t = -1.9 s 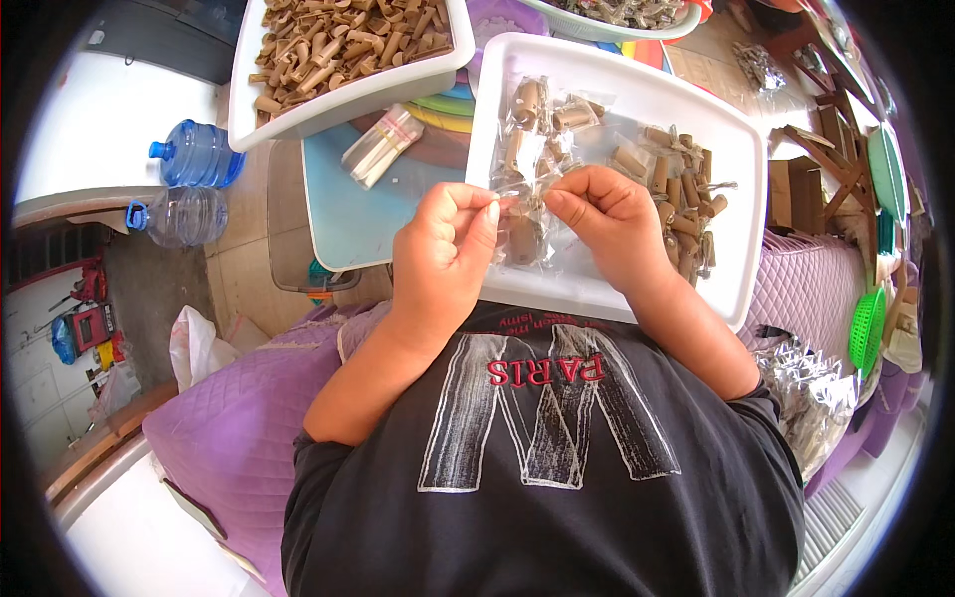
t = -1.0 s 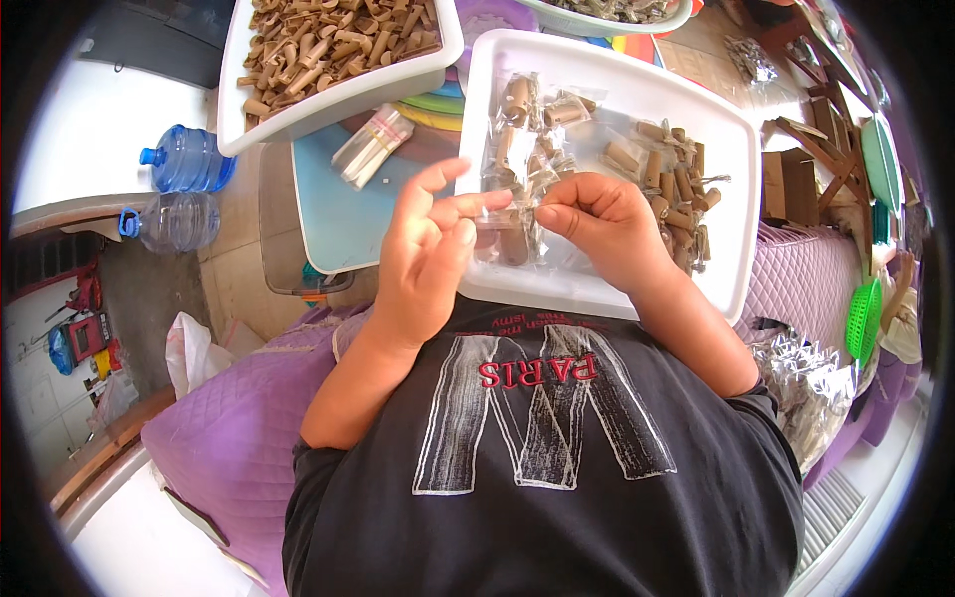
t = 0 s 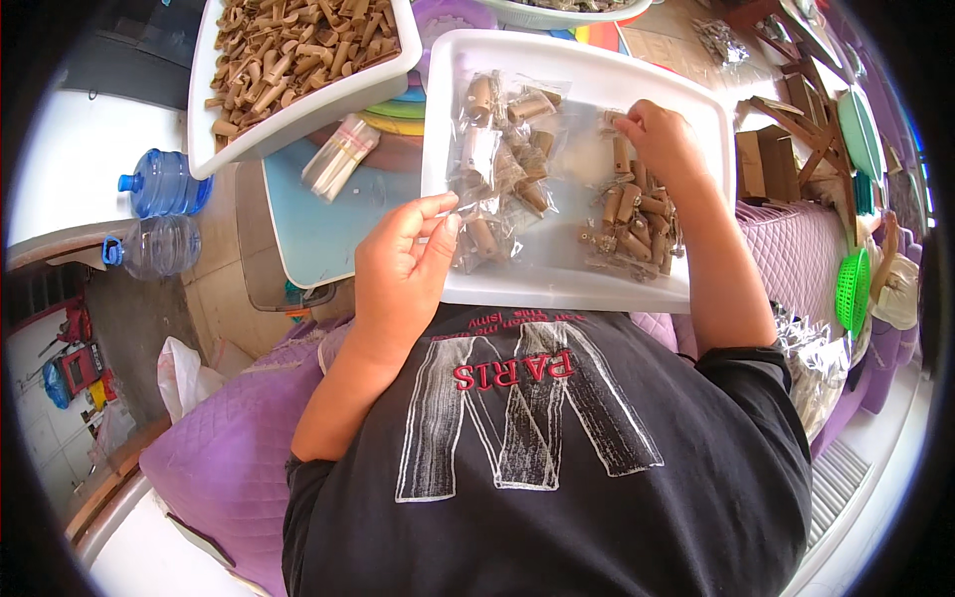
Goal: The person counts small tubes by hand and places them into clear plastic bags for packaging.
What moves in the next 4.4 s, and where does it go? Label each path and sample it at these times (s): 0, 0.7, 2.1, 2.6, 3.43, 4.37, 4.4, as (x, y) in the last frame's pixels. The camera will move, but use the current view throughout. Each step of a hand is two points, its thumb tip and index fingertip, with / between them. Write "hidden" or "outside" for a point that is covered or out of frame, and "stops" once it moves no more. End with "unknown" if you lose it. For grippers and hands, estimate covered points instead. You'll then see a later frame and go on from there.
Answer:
small brown tube: (566, 156) (528, 171) (507, 192) (506, 197) (495, 203) (468, 214) (467, 217)
small clear plastic bag: hidden hidden hidden (319, 214) (417, 253) (467, 207) (466, 210)
left hand: (452, 224)/(450, 203) (505, 186)/(500, 164) (315, 156)/(282, 164) (312, 199)/(306, 191) (426, 222)/(416, 219) (471, 229)/(472, 213) (472, 229)/(472, 212)
right hand: (614, 121)/(624, 125) (548, 174)/(542, 133) (527, 204)/(519, 171) (522, 208)/(516, 176) (525, 209)/(509, 167) (500, 227)/(490, 196) (500, 229)/(489, 199)

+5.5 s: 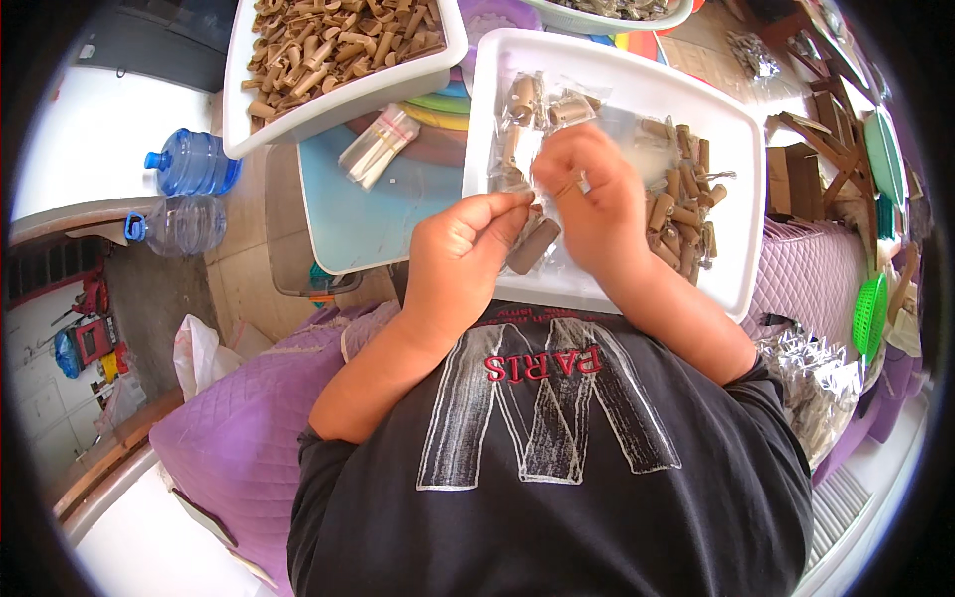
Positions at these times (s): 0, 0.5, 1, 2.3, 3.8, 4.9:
small brown tube: (533, 246) (522, 230) (507, 233) (525, 239) (592, 99) (562, 101)
small clear plastic bag: (533, 239) (522, 222) (515, 229) (521, 234) (592, 95) (565, 101)
small metal clip: hidden hidden hidden hidden (656, 137) (598, 129)
left hand: (522, 213)/(525, 202) (487, 202)/(491, 192) (464, 208)/(480, 199) (486, 211)/(483, 191) unknown
right hand: (536, 179)/(536, 179) (547, 189)/(534, 180) (572, 170)/(560, 176) (540, 199)/(543, 210) (683, 90)/(663, 84) (631, 136)/(625, 131)

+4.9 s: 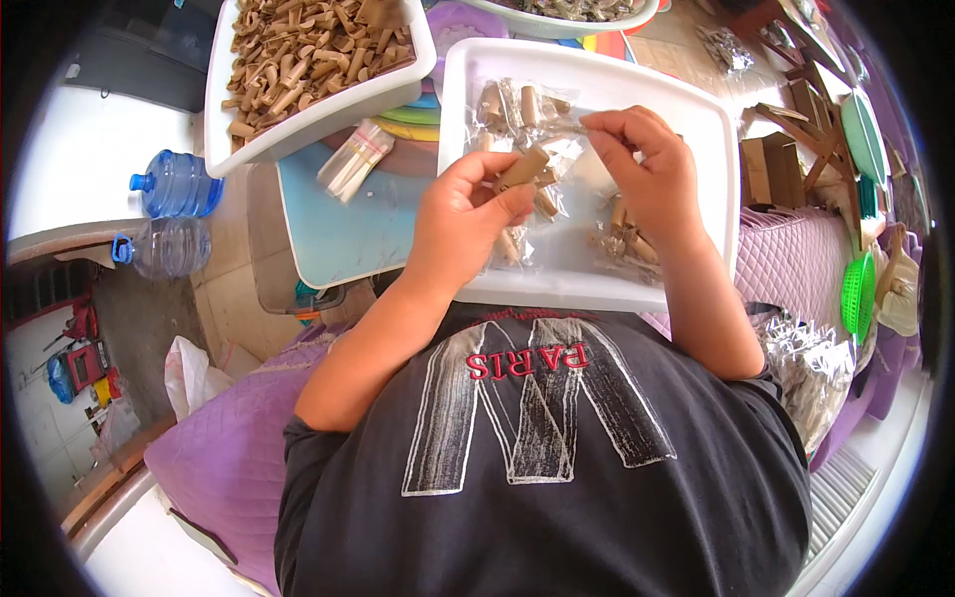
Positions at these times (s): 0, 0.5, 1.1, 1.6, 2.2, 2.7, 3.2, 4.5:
small brown tube: (522, 169) (516, 188) (523, 190) (520, 185) (527, 169) (503, 209) (493, 211) (483, 206)
small clear plastic bag: hidden hidden (337, 173) (318, 198) (443, 231) (471, 222) (483, 215) (484, 201)
left hand: (532, 194)/(523, 167) (521, 205)/(512, 174) (331, 189)/(317, 197) (313, 212)/(310, 208) (433, 211)/(429, 217) (481, 233)/(473, 208) (497, 226)/(492, 200) (495, 217)/(485, 186)
right hand: (597, 133)/(591, 129) (547, 196)/(540, 167) (547, 193)/(535, 173) (544, 189)/(532, 170) (553, 180)/(554, 153) (532, 207)/(524, 183) (531, 212)/(529, 186) (546, 188)/(541, 162)

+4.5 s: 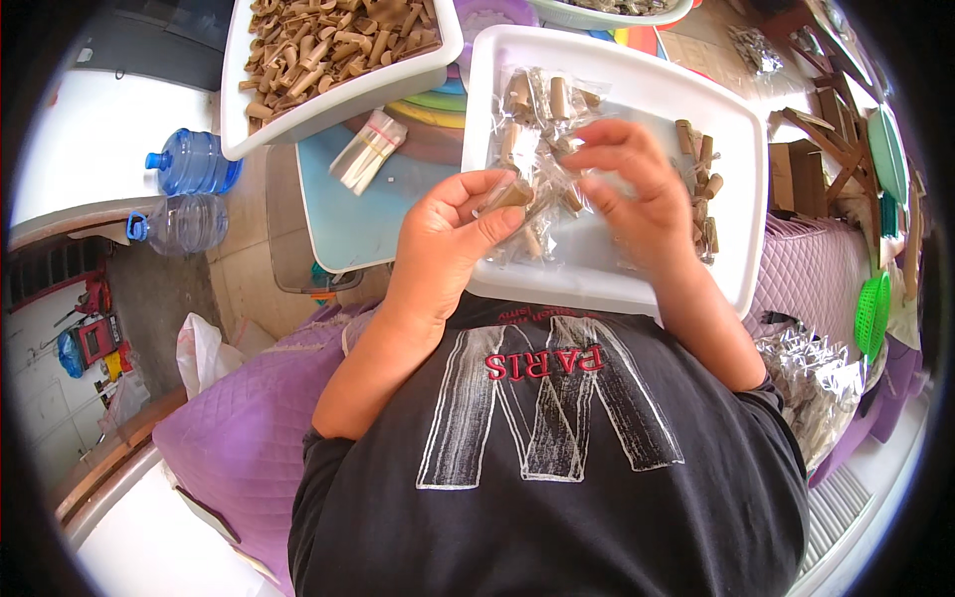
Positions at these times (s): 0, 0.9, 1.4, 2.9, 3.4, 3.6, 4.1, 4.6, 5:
small brown tube: (509, 200) (511, 220) (521, 234) (518, 242) (514, 241) (519, 239) (550, 105) stops
small clear plastic bag: (510, 196) (520, 213) (524, 233) (522, 234) (520, 232) (523, 232) (551, 106) stops
small brown tube: hidden hidden hidden hidden hidden hidden hidden (546, 187) (563, 207)
small metal clip: hidden hidden hidden hidden hidden hidden hidden (601, 213) (564, 171)
left hand: (521, 213)/(512, 180) (498, 187)/(508, 174) (510, 198)/(515, 185) (490, 204)/(496, 196) (489, 215)/(495, 216) (494, 207)/(493, 185) (462, 191)/(459, 173) (548, 237)/(534, 169) (567, 222)/(558, 185)
right hand: (575, 187)/(571, 159) (559, 203)/(544, 160) (530, 188)/(526, 173) (550, 195)/(546, 192) (553, 183)/(543, 186) (543, 200)/(542, 212) (633, 205)/(628, 198) (629, 176)/(614, 181) (603, 159)/(583, 162)

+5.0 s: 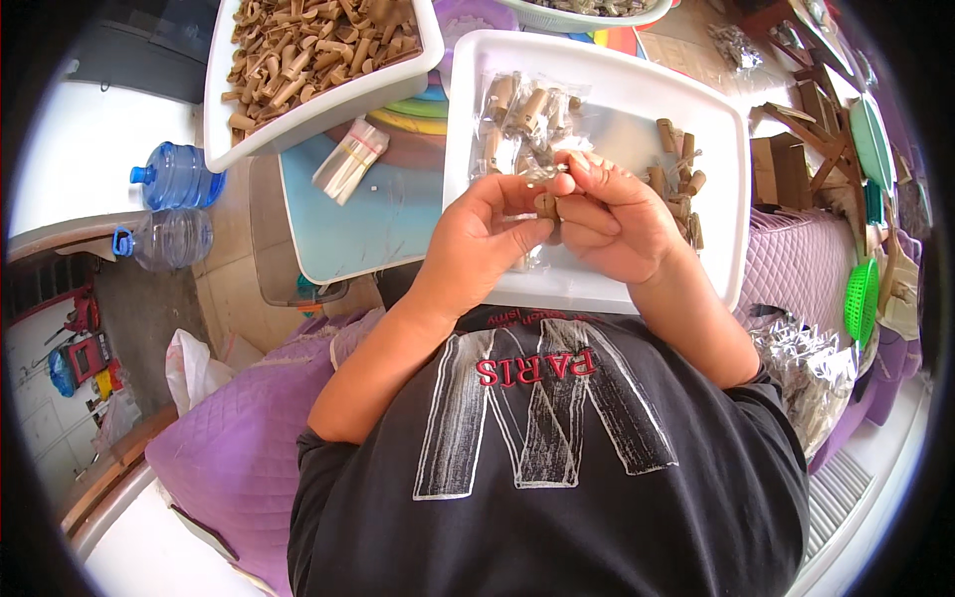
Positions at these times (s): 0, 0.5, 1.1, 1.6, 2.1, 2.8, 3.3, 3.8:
small brown tube: (546, 209) (503, 197) (522, 217) (526, 213) (520, 195) (501, 186) (499, 199) (488, 219)
small clear plastic bag: hidden hidden hidden (336, 172) (322, 201) (451, 231) (457, 223) (470, 227)
left hand: (551, 224)/(541, 187) (513, 213)/(509, 186) (454, 194)/(466, 202) (332, 188)/(320, 200) (319, 217)/(313, 214) (447, 223)/(437, 217) (476, 234)/(467, 209) (496, 240)/(485, 211)
right hand: (585, 159)/(565, 163) (582, 176)/(581, 170) (553, 206)/(539, 191) (555, 204)/(541, 185) (550, 195)/(539, 175) (544, 192)/(536, 169) (534, 193)/(522, 172) (515, 212)/(513, 194)

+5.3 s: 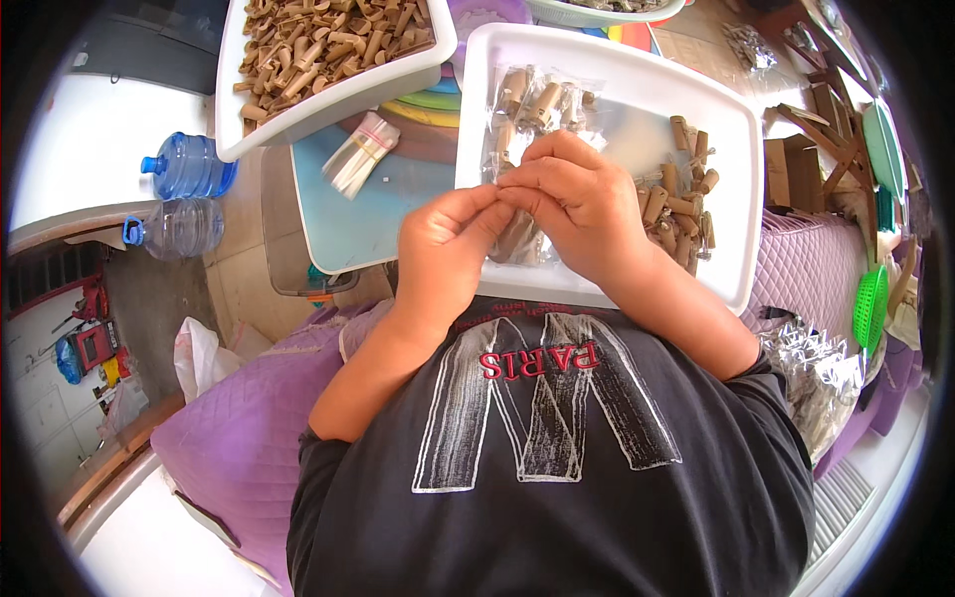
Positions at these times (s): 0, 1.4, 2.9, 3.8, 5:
left hand: (506, 207)/(512, 197) (483, 199)/(488, 187) (443, 203)/(449, 188) (457, 208)/(464, 197) (524, 192)/(521, 186)
right hand: (516, 194)/(514, 185) (533, 194)/(525, 186) (757, 43)/(763, 46) (669, 135)/(667, 113) (597, 175)/(584, 166)

